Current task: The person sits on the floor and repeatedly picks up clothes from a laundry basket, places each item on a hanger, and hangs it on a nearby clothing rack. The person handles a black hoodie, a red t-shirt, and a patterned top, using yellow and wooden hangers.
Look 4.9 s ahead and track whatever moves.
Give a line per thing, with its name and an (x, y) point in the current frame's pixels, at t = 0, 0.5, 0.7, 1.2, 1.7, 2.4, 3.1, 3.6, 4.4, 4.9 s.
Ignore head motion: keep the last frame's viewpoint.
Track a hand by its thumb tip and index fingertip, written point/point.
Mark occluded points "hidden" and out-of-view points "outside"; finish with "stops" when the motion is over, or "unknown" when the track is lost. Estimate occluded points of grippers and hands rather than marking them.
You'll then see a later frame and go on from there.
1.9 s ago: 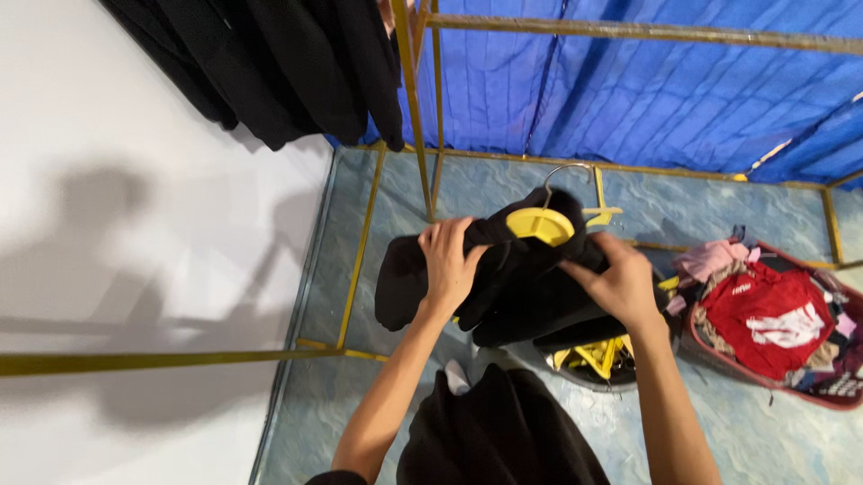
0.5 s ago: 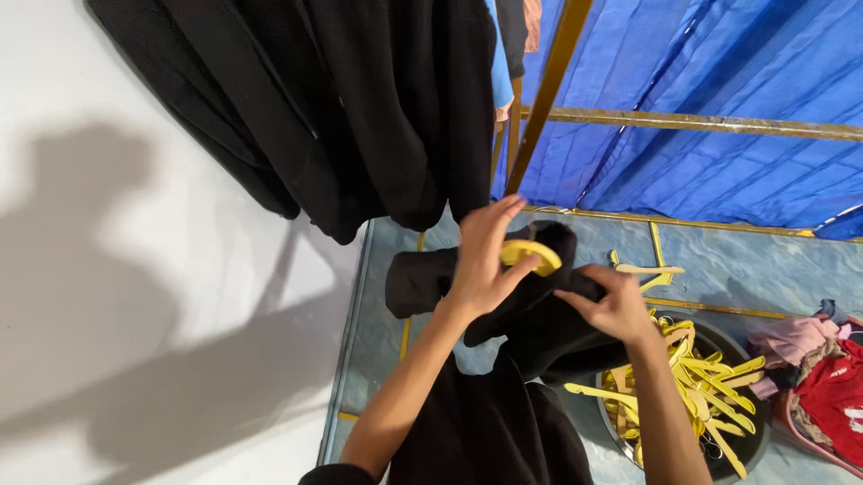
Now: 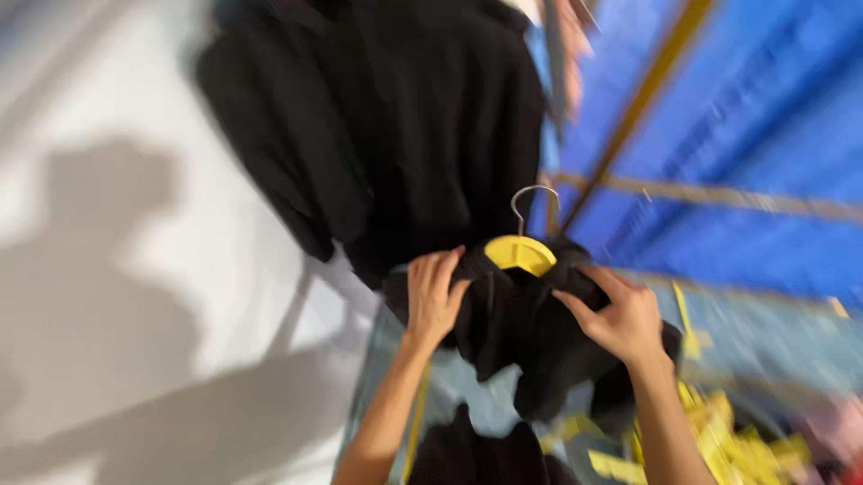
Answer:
black hoodie: (526, 330) (447, 233) (423, 208) (389, 176) (387, 182) (388, 176) (407, 173) stops
yellow hanger: (519, 252) (393, 118) (348, 75) (326, 13) (336, 26) (336, 24) (336, 24) hidden hidden hidden
left hand: (470, 274)/(461, 245) (366, 170)/(345, 140) (320, 138)/(304, 113) (270, 68)/(265, 46) (307, 83)/(292, 66) (330, 91)/(281, 57) (407, 138)/(377, 87) (495, 302)/(486, 277) outside/(639, 463) outside
right hand: (561, 291)/(582, 268) (438, 151)/(451, 123) (395, 113)/(410, 87) (360, 58)/(382, 34) (376, 70)/(393, 35) (414, 100)/(435, 58) (404, 140)/(396, 88) (508, 309)/(508, 278) outside/(668, 477) outside

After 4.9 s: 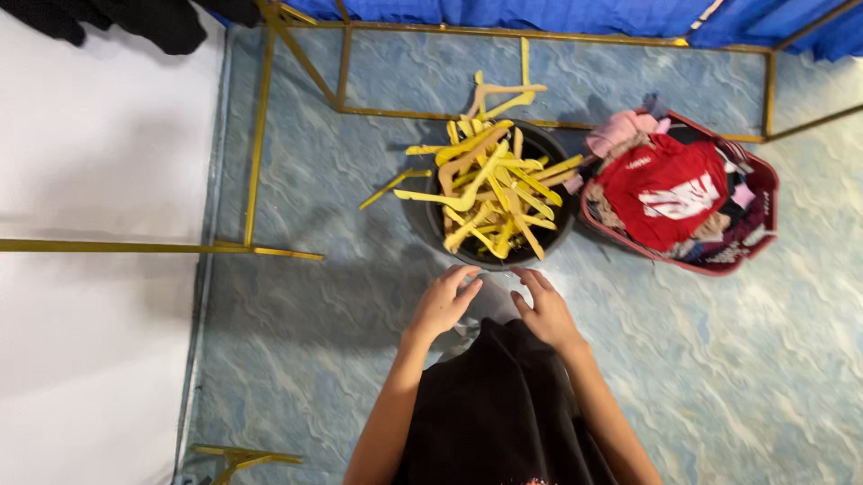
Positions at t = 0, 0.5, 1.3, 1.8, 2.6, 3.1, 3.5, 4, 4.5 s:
red t-shirt with white print: (663, 191) (663, 191) (663, 191) (638, 214) (593, 241) (562, 278) (572, 279) (565, 260) (558, 269)
wooden hanger: (514, 202) (514, 202) (514, 202) (514, 202) (514, 202) (514, 202) (514, 202) (514, 202) (484, 208)
left hand: (479, 280)/(477, 266) (558, 288)/(553, 274) (637, 213)/(634, 204) (589, 239)/(585, 217) (557, 246)/(556, 246) (568, 260)/(569, 252) (557, 266)/(568, 265) (542, 252)/(538, 244) (522, 267)/(523, 262)
right hand: (511, 294)/(511, 267) (614, 306)/(613, 278) (643, 227)/(644, 205) (612, 216)/(614, 209) (571, 262)/(565, 258) (585, 271)/(589, 266) (586, 278)/(580, 265) (586, 226)/(588, 214) (501, 246)/(501, 240)

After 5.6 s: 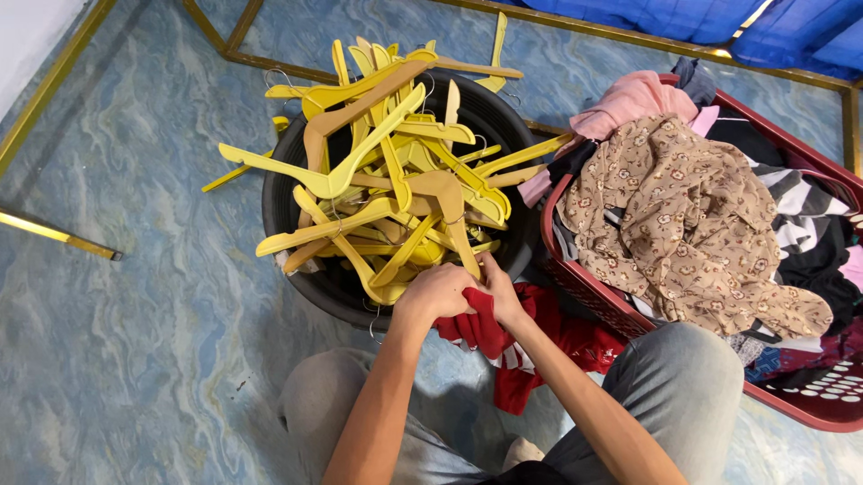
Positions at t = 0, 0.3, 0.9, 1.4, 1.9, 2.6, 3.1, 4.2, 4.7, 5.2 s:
red t-shirt with white print: (526, 337) (517, 337) (516, 335) (519, 332) (537, 325) (544, 331) (497, 302) (516, 309) (526, 352) (562, 332)
wooden hanger: (442, 189) (457, 186) (467, 180) (522, 166) (791, 96) (818, 179) (466, 207) (617, 200) (587, 249) (538, 244)
left hand: (469, 306)/(476, 295) (476, 286)/(482, 279) (479, 277)/(489, 269) (475, 277)/(486, 266) (523, 287)/(517, 286) (519, 279)/(532, 276) (438, 229)/(452, 207) (546, 296)/(553, 252) (556, 317)/(577, 226) (551, 275)/(576, 245)
right hand: (465, 280)/(472, 265) (487, 274)/(490, 260) (507, 260)/(511, 254) (553, 246)/(563, 247) (648, 250)/(670, 221) (596, 268)/(606, 247) (553, 294)/(548, 282) (573, 276)/(562, 275) (559, 322)/(549, 316) (602, 269)/(599, 264)

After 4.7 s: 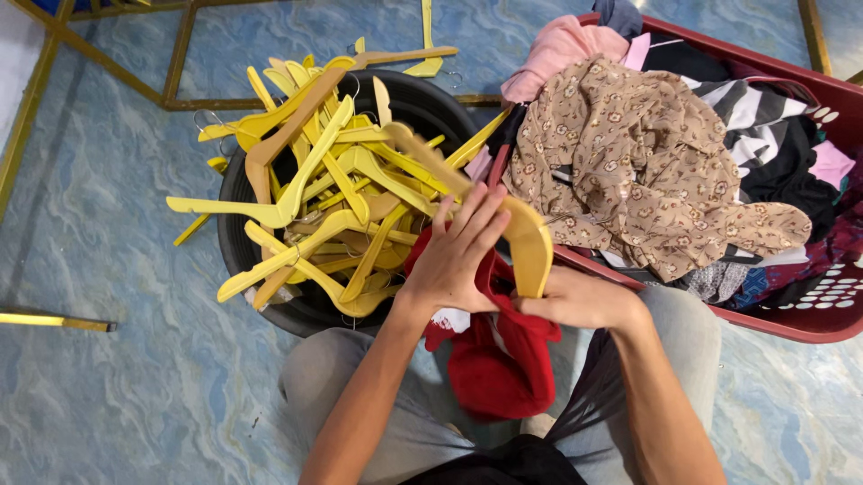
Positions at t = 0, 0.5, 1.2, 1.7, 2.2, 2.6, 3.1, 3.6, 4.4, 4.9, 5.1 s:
red t-shirt with white print: (492, 344) (521, 316) (502, 309) (526, 288) (514, 282) (518, 282) (509, 276) (515, 268) (520, 284) (508, 276) (506, 279)
wooden hanger: (523, 229) (469, 239) (437, 249) (547, 213) (539, 224) (543, 223) (579, 234) (521, 227) (524, 239) (525, 247) (520, 246)
left hand: (515, 301)/(504, 211) (502, 260)/(515, 227) (493, 248)/(494, 232) (512, 282)/(486, 270) (455, 233)/(436, 225) (440, 230)/(433, 228) (498, 268)/(510, 257) (439, 228)/(422, 178) (521, 261)/(530, 241) (429, 237)/(433, 227) (443, 237)/(439, 247)
right hand: (521, 305)/(514, 300) (543, 245)/(542, 240) (493, 263)/(482, 231) (573, 235)/(569, 208) (606, 249)/(603, 223) (610, 252)/(610, 227) (550, 254)/(558, 217) (581, 241)/(596, 185) (551, 254)/(558, 228) (580, 237)/(587, 216) (578, 236)/(586, 215)

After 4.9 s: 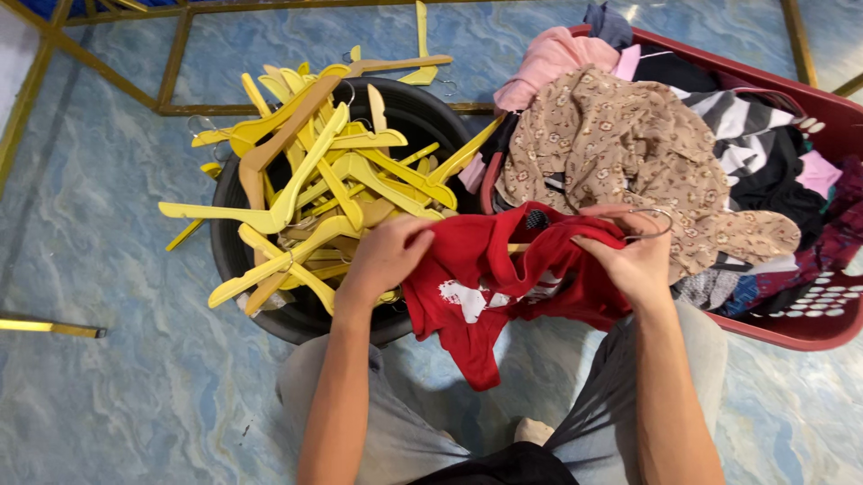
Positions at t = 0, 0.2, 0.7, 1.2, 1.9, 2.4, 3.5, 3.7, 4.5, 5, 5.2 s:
red t-shirt with white print: (506, 276) (503, 279) (508, 279) (498, 284) (503, 277) (504, 283) (515, 285) (515, 285) (507, 296) stops
wooden hanger: (523, 248) (518, 247) (523, 242) (528, 237) (531, 221) (558, 213) (547, 221) (544, 232) (544, 264) (534, 263) (534, 254)
left hand: (427, 236)/(431, 225) (441, 236)/(437, 246) (518, 276)/(502, 237) (465, 265)/(453, 245) (488, 259)/(448, 193) (451, 244)/(444, 217) (466, 242)/(466, 237) (466, 235)/(460, 237) (516, 277)/(511, 259) (517, 274)/(513, 256) (513, 265)/(507, 247)
right hand: (578, 238)/(585, 217) (576, 238)/(584, 217) (565, 231)/(571, 212) (591, 279)/(590, 222) (536, 237)/(559, 213) (587, 232)/(602, 230) (577, 237)/(578, 224) (557, 248)/(562, 231) (571, 207)/(561, 229) (559, 201)/(567, 227) (546, 184)/(558, 218)

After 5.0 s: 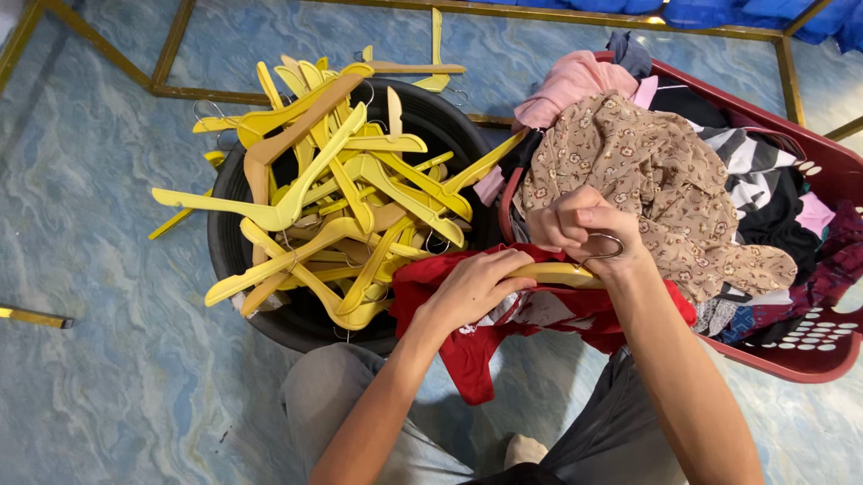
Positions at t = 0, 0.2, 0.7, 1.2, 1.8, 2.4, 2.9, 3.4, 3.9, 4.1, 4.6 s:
red t-shirt with white print: (519, 307) (519, 306) (515, 296) (554, 241) hidden hidden hidden hidden hidden hidden hidden
wooden hanger: (553, 273) (553, 265) (553, 251) (593, 204) hidden hidden hidden hidden hidden hidden hidden
left hand: (532, 283)/(528, 265) (529, 274)/(523, 256) (518, 252)/(511, 235) (521, 205)/(507, 176) unknown
right hand: (588, 214)/(589, 240) (575, 196)/(580, 230) (577, 281)/(582, 264) (624, 240)/(639, 236) unknown

